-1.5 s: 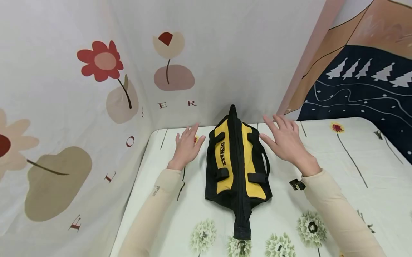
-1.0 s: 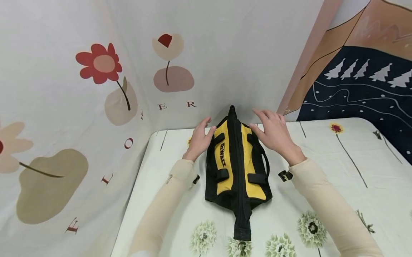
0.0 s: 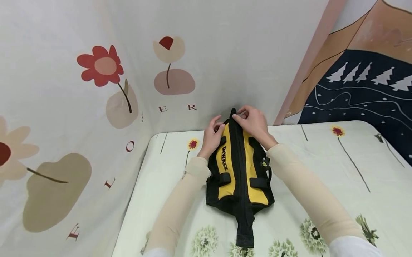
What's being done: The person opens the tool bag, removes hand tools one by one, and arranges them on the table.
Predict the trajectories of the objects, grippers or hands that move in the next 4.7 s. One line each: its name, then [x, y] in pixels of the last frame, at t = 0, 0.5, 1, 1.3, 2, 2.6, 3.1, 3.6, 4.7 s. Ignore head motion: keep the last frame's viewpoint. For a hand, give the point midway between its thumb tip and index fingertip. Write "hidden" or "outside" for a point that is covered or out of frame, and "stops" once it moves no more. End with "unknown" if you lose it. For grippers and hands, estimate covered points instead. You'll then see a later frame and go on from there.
right hand: [231, 115] [230, 115] [231, 113] [230, 112] [232, 109] [231, 112] [234, 128] [236, 148] [241, 197]

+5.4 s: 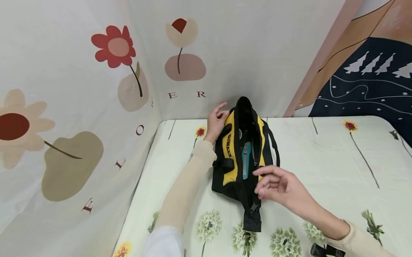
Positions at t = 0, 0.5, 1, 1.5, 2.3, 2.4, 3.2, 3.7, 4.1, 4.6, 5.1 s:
left hand: [222, 107] [225, 109] [234, 122] [228, 133] [210, 140] [210, 140] [214, 137] stops
right hand: [251, 183] [262, 148] [254, 144] [263, 147] [280, 153] [280, 153] [276, 140] [252, 119] [241, 114] [232, 121] [230, 128]

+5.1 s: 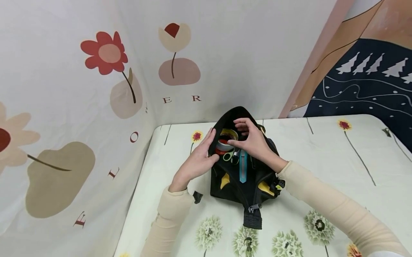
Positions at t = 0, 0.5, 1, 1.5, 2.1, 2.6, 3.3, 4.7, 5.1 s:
white tape roll with yellow core: [227, 138] [227, 138] [228, 137] [228, 138] [229, 137] [228, 137] [229, 141] [238, 146] [244, 144]
right hand: [226, 131] [225, 134] [225, 136] [224, 137] [222, 137] [222, 137] [223, 141] [233, 148] [239, 148]

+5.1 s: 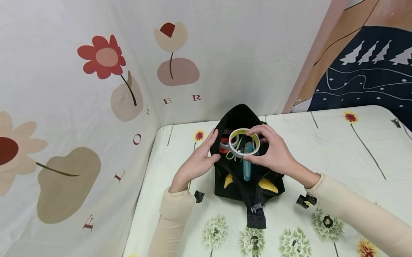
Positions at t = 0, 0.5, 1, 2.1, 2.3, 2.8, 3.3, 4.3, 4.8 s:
white tape roll with yellow core: [244, 143] [256, 138] [278, 132] [299, 136] [298, 138] [293, 142] [293, 146] stops
right hand: [241, 147] [255, 142] [278, 137] [297, 140] [295, 141] [290, 145] [290, 147] [291, 142] [287, 134]

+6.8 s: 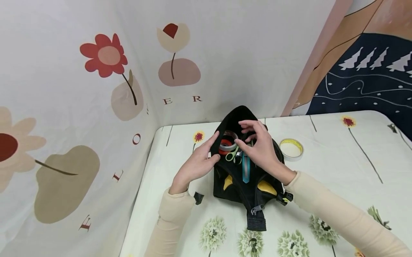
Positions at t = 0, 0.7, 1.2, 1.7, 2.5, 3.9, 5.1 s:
right hand: [233, 132] [228, 143] [229, 145] [228, 146] [229, 146] [233, 147] [237, 149]

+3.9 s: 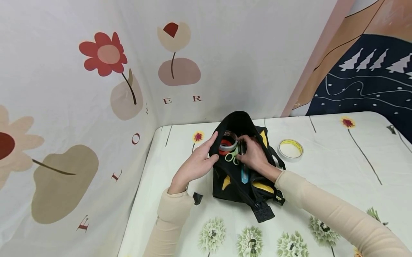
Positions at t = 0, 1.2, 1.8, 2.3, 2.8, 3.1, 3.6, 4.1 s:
black and silver utility knife: [241, 148] [243, 150] [243, 150] [245, 152] [248, 153] [252, 151] [268, 150] [296, 144]
right hand: [232, 147] [237, 150] [241, 148] [245, 148] [251, 150] [256, 150] [272, 154] [298, 149]

